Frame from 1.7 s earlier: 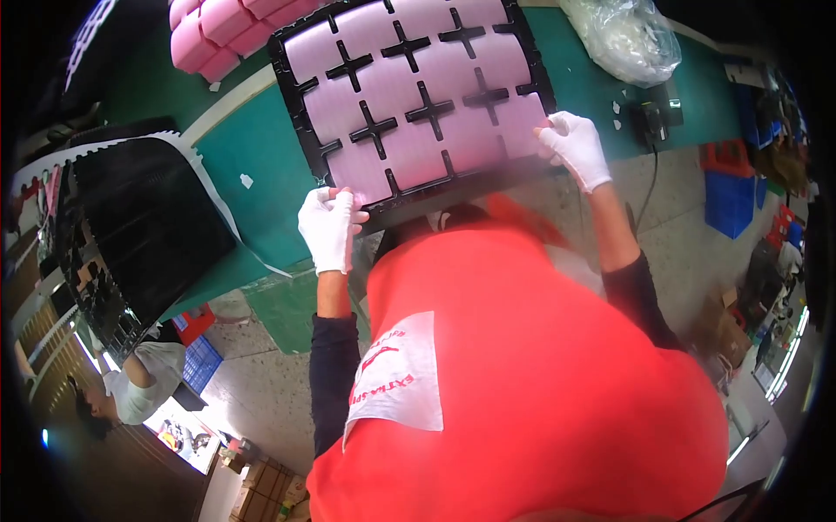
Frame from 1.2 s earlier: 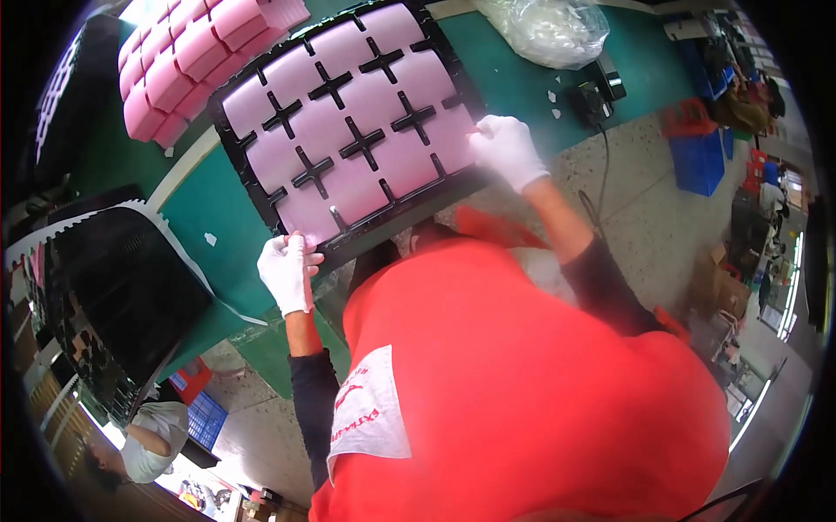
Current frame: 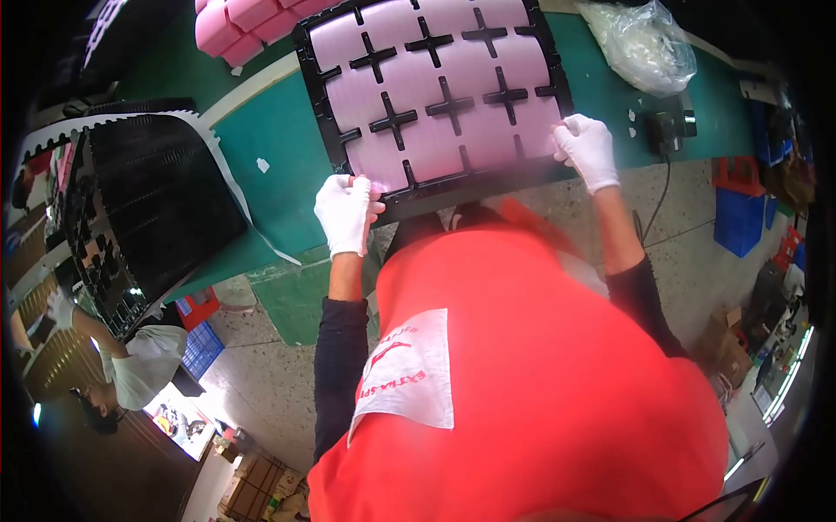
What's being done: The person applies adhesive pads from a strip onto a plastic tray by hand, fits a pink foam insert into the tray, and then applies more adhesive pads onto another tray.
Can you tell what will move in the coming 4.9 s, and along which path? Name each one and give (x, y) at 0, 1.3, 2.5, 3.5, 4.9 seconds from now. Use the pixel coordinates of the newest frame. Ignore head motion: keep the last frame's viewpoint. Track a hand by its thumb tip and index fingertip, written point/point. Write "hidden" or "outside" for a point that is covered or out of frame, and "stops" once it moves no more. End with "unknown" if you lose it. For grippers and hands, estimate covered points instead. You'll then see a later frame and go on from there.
left hand: (363, 178)/(362, 182) (373, 171)/(378, 159) (387, 176)/(387, 159) (423, 212)/(391, 178) (386, 36)/(364, 17)
right hand: (556, 127)/(555, 131) (563, 125)/(563, 132) (564, 118)/(566, 116) (563, 168)/(554, 146) outside

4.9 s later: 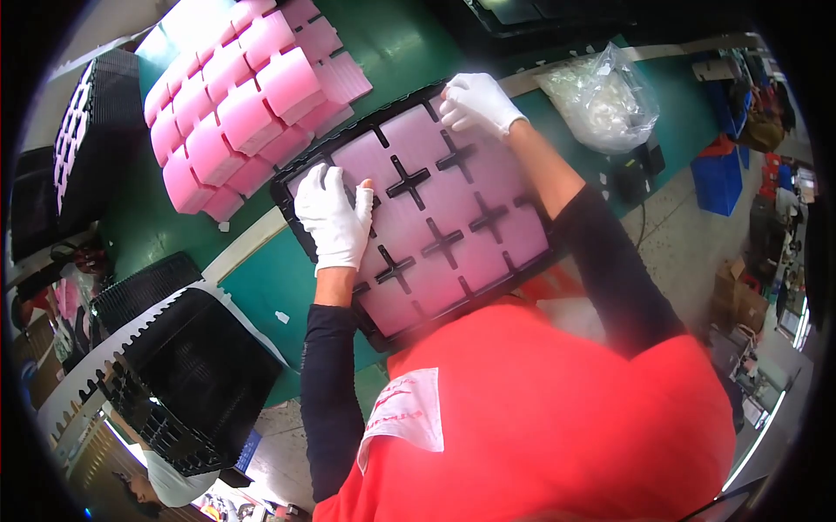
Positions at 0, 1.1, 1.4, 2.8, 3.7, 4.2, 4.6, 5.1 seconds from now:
pink foam insert: (426, 215) (424, 212) (426, 214) (425, 236) hidden hidden hidden hidden
black plastic tray: (426, 218) (426, 218) (426, 218) (424, 226) outside outside outside outside
left hand: (365, 187)/(338, 170) (350, 200)/(325, 187) (371, 221)/(333, 199) (345, 301)/(331, 286) (427, 297)/(437, 280) (447, 282)/(448, 271) (458, 279)/(457, 270) (433, 301)/(431, 284)
right hand: (445, 96)/(442, 103) (476, 98)/(470, 96) (462, 152)/(469, 143) (465, 321)/(467, 315) (694, 19)/(685, 14) (603, 2)/(594, 13) (599, 7)/(599, 25) (586, 6)/(592, 22)

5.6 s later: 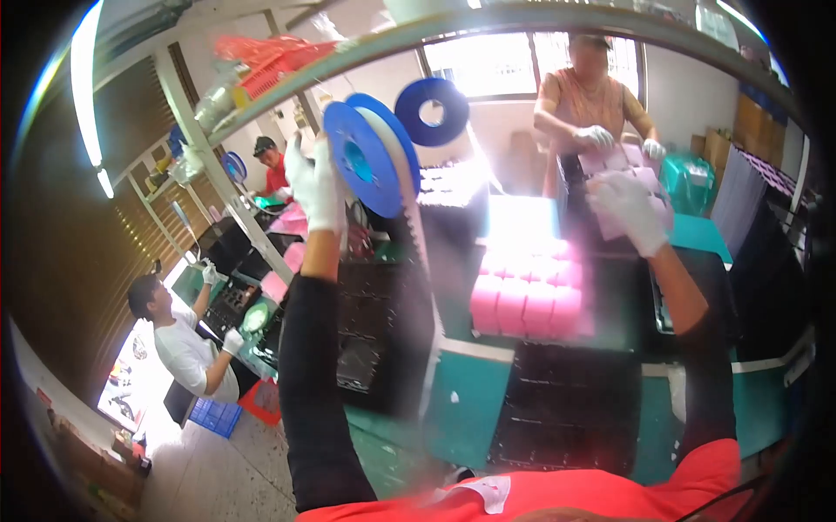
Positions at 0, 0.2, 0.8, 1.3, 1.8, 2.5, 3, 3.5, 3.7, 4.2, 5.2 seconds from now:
blue tape reel: (371, 157) (376, 154) (398, 147) hidden hidden hidden hidden hidden hidden hidden hidden
white strip of adhesive pads: (428, 281) (428, 281) (428, 281) (428, 281) (428, 281) (453, 356) (474, 365) (491, 364) (494, 354) (506, 348) (496, 355)
small white adhesive pad: hidden hidden hidden hidden hidden hidden (482, 387) (504, 384) (524, 367) (532, 359) (536, 358)
left hand: (318, 137)/(300, 134) (312, 86)/(319, 97) (346, 69)/(366, 70) unknown
right hand: (594, 185)/(591, 193) (417, 174)/(444, 140) (389, 179)/(413, 154) unknown

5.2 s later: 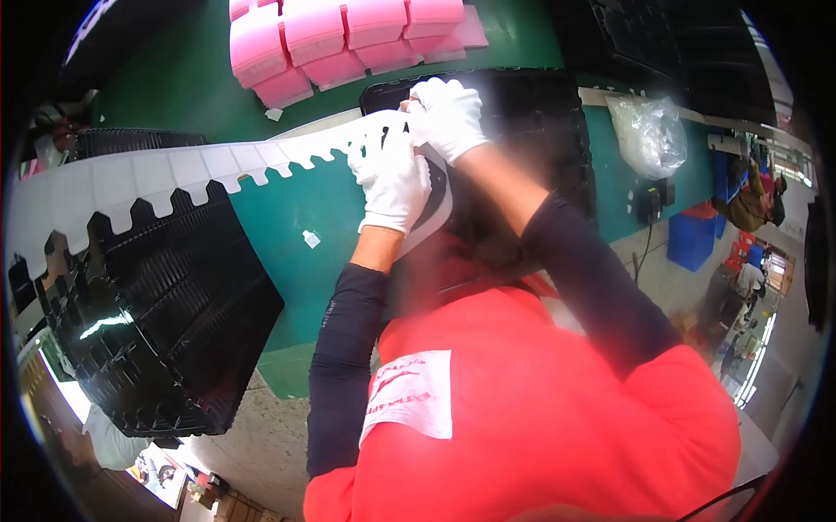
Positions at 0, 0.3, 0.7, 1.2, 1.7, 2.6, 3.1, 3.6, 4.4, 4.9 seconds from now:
white strip of adhesive pads: (333, 138) (321, 132) (315, 185) (383, 155) (442, 134) (428, 155) (417, 168) (498, 151) (438, 166) (409, 186)
small white adhesive pad: (406, 107) (403, 112) (395, 130) hidden hidden hidden hidden hidden hidden hidden
left hand: (413, 152)/(414, 134) (379, 165)/(379, 157) (373, 193)/(380, 187) (388, 190)/(390, 185) (434, 152)/(450, 139) (432, 167)/(437, 166) (397, 172)/(407, 178) (512, 231)/(494, 187) (524, 229)/(525, 222) (485, 235)/(481, 227)
right hand: (404, 105)/(416, 101) (405, 106)/(414, 103) (404, 134)/(406, 131) (500, 95)/(500, 88) (510, 140)/(507, 133) (525, 147)/(521, 143) (529, 164)/(528, 154) (551, 163)/(558, 158) (518, 156)/(513, 148) (527, 176)/(507, 175)

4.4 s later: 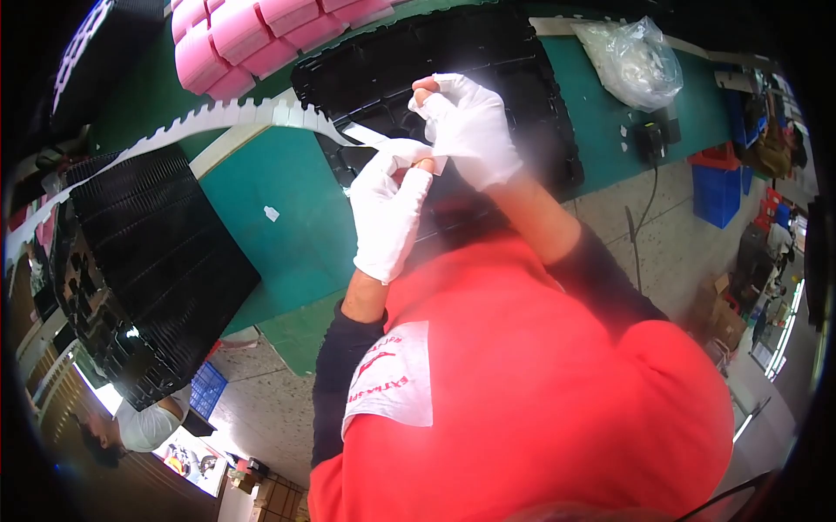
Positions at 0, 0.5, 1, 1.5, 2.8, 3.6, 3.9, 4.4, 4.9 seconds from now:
white strip of adhesive pads: (307, 120) (287, 145) (308, 134) (313, 119) (209, 120) (330, 91) (388, 81) (396, 70) (385, 70)
small white adhesive pad: hidden hidden hidden hidden hidden (381, 102) (438, 90) (471, 72) (505, 26)
left hand: (429, 165)/(432, 157) (389, 179)/(390, 173) (408, 190)/(386, 159) (419, 202)/(379, 158) (249, 116)/(248, 115) (378, 101)/(382, 102) (419, 88)/(426, 90) (429, 77)/(434, 71) (427, 71)/(421, 67)
right hand: (423, 90)/(420, 84) (428, 107)/(411, 112) (422, 108)/(404, 122) (376, 148)/(367, 135) (353, 162)/(354, 162) (401, 115)/(400, 118) (447, 97)/(447, 93) (482, 75)/(482, 71) (513, 22)/(513, 27)

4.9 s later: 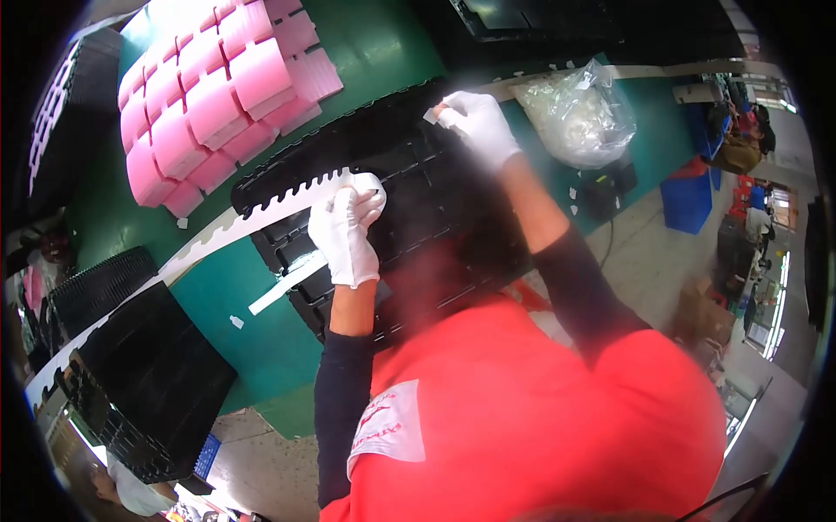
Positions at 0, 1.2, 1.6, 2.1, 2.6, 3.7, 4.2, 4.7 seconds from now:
white strip of adhesive pads: (311, 193) (322, 195) (321, 206) (312, 222) (323, 218) (336, 175) (320, 192) (315, 202)
small white adhesive pad: (431, 115) (421, 109) (418, 111) (414, 139) (425, 113) (433, 107) (423, 117) hidden
left hand: (350, 191)/(347, 181) (367, 191)/(371, 186) (363, 200)/(369, 196) (368, 228)/(365, 219) (380, 223)/(374, 209) (454, 156)/(431, 112) (443, 180)/(420, 140) (440, 188)/(420, 147)
right hand: (439, 109)/(440, 113) (429, 99)/(431, 97) (422, 107)/(430, 106) (421, 140)/(426, 142) (432, 105)/(435, 105) (437, 109)/(437, 107) (426, 115)/(433, 110) (505, 98)/(505, 104)

